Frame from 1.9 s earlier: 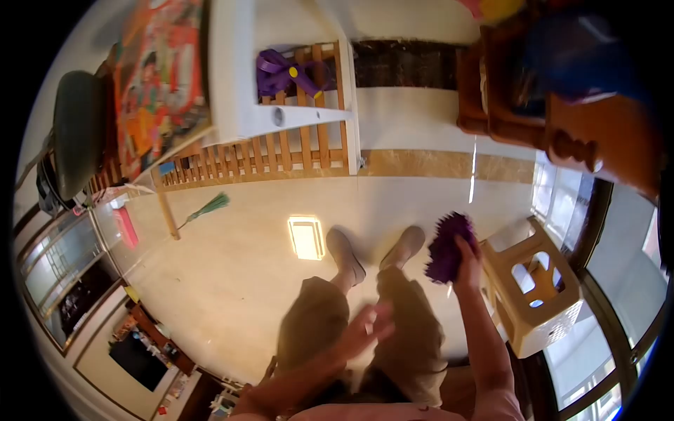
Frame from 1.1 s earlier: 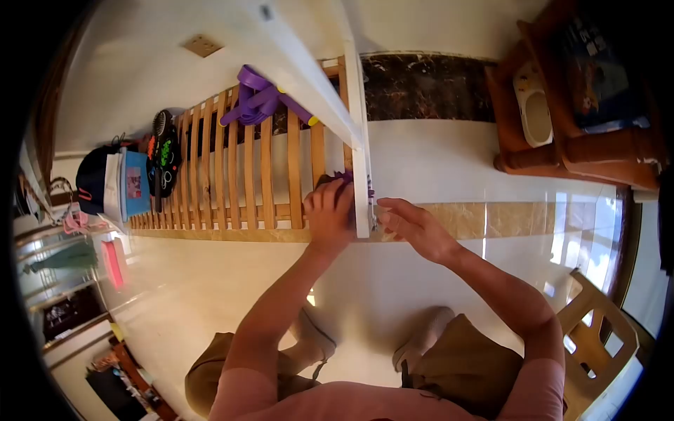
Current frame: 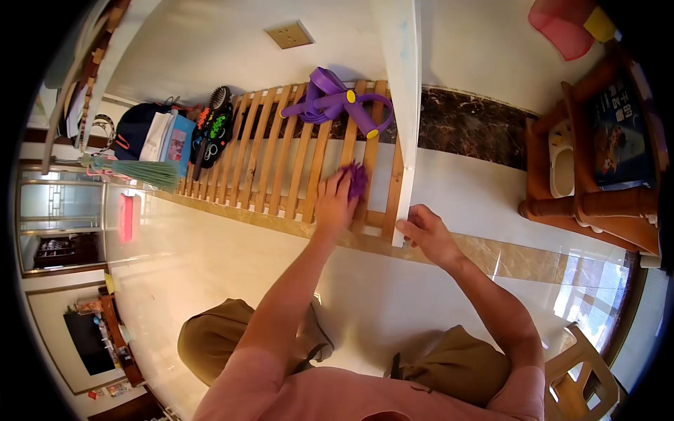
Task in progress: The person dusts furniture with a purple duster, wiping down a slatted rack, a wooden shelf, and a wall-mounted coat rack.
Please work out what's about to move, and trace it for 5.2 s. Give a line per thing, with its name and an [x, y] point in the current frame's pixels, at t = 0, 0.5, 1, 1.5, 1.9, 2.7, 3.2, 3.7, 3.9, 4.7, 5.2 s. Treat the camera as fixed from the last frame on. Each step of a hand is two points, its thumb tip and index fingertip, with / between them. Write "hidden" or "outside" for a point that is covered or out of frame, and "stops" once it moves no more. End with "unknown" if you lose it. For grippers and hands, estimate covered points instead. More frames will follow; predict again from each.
purple chenille duster: [352, 182] [352, 150] [374, 181] [401, 194] [348, 178] [297, 166] [255, 174] [242, 176] [287, 157] [327, 145] [235, 193]
left hand: [351, 196]/[347, 174] [353, 164]/[344, 143] [377, 193]/[375, 172] [400, 204]/[399, 191] [349, 185]/[341, 165] [305, 167]/[294, 152] [261, 166]/[253, 157] [245, 162]/[238, 152] [290, 157]/[275, 147] [326, 137]/[321, 116] [253, 170]/[247, 152]

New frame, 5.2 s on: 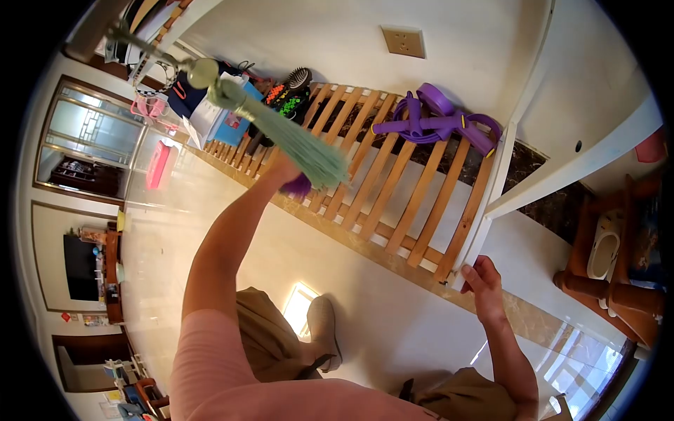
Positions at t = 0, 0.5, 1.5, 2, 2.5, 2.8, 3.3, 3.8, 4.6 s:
purple chenille duster: [297, 183] [287, 164] [336, 175] [434, 224] [424, 237] [420, 226] [418, 219] [450, 237] [551, 274]
left hand: [325, 166]/[321, 145] [301, 156]/[300, 142] [350, 170]/[349, 153] [450, 216]/[450, 197] [439, 235]/[447, 214] [409, 232]/[414, 217] [411, 231]/[415, 205] [445, 244]/[449, 220] [475, 251]/[466, 222]
right hand: [466, 266]/[464, 264] [465, 266]/[465, 264] [463, 266]/[463, 264] [463, 265]/[463, 264] [463, 266]/[462, 266] [464, 266]/[463, 265] [465, 265]/[465, 264] [473, 274]/[468, 271] [562, 276]/[556, 260]

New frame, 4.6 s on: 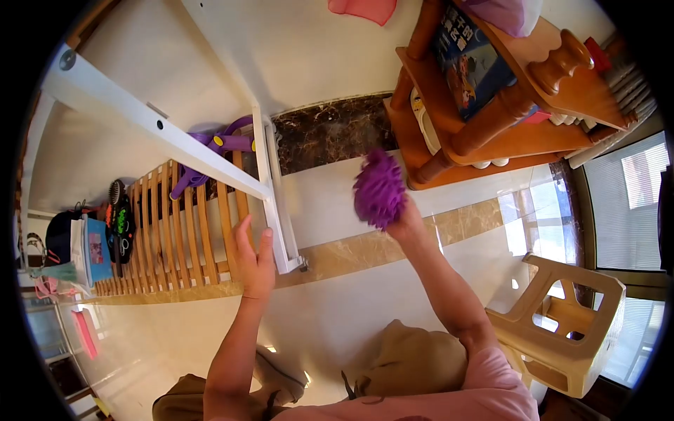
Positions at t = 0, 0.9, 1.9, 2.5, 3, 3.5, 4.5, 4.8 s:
purple chenille duster: [379, 189] [406, 110] [393, 110] [391, 118] [404, 59] [403, 121] [497, 158] [482, 185]
left hand: [270, 233]/[249, 218] [284, 226]/[262, 204] stops
right hand: [391, 181]/[375, 175] [394, 136]/[400, 118] [396, 97]/[420, 95] [383, 115]/[397, 109] [408, 81]/[413, 66] [417, 139]/[413, 118] [492, 168]/[506, 152] [481, 180]/[487, 176]

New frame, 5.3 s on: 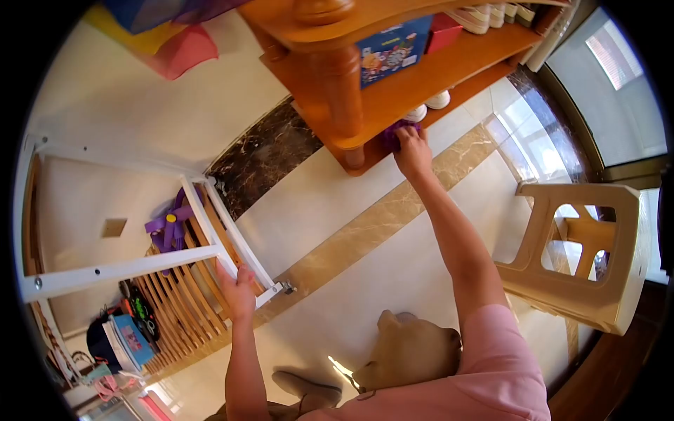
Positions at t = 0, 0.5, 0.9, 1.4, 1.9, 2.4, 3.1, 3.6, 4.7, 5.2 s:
purple chenille duster: [400, 135] [372, 167] [341, 226] [235, 315] [248, 287] [218, 282] [246, 300] [240, 317] [204, 333] [217, 359]
left hand: [243, 266]/[221, 255] [243, 267]/[223, 256] [241, 262]/[218, 256] [238, 318]/[228, 303] [249, 286]/[229, 282] [215, 279]/[206, 276] [254, 309]/[238, 304] [244, 319]/[230, 316] [204, 330]/[196, 325] [212, 349]/[213, 345]
right hand: [398, 146]/[395, 132] [370, 163]/[377, 152] [339, 219]/[337, 215] [257, 334]/[231, 301] [275, 299]/[267, 292] [302, 287]/[297, 288] [279, 289]/[273, 288] [239, 318]/[232, 318] [245, 315]/[236, 316] [254, 319]/[245, 318]

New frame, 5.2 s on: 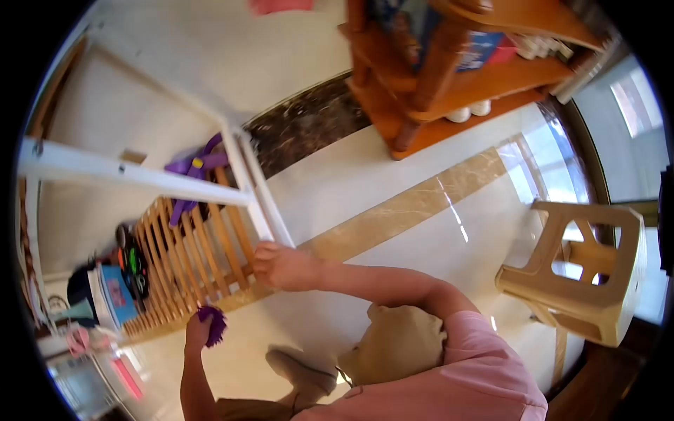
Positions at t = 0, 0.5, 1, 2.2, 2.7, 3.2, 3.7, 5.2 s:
purple chenille duster: [212, 325] [400, 216] [479, 84] [426, 176] [310, 203] [253, 219] [260, 214] [241, 155]
left hand: [209, 313]/[210, 308] [380, 263]/[370, 208] [396, 138]/[386, 109] [278, 254]/[250, 235] [286, 256]/[247, 236] [262, 226]/[244, 217] [264, 212]/[250, 215] [241, 160]/[232, 148]
right hand: [275, 279]/[266, 277] [404, 215]/[400, 192] [481, 109]/[485, 90] [429, 168]/[424, 159] [315, 190]/[307, 177] [291, 252]/[285, 240] [293, 265]/[290, 250] [290, 271]/[287, 255]

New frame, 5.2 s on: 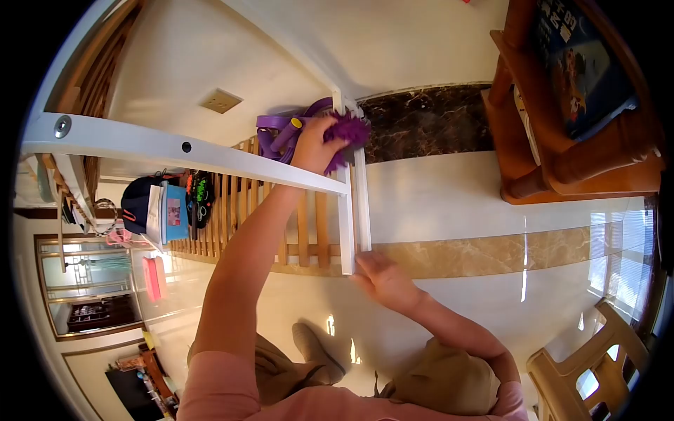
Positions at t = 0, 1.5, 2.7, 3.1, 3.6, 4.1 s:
purple chenille duster: [345, 137] [350, 254] [163, 137] [269, 184] [226, 157] [324, 189]
left hand: [344, 142]/[337, 125] [348, 268]/[342, 248] [189, 132]/[159, 128] [291, 181]/[253, 158] [254, 151]/[218, 146] [338, 194]/[313, 171]
right hand: [355, 278]/[359, 261] [389, 272]/[386, 267] [401, 289]/[399, 282] [407, 297]/[404, 291] [408, 298]/[406, 293] [414, 298]/[411, 293]

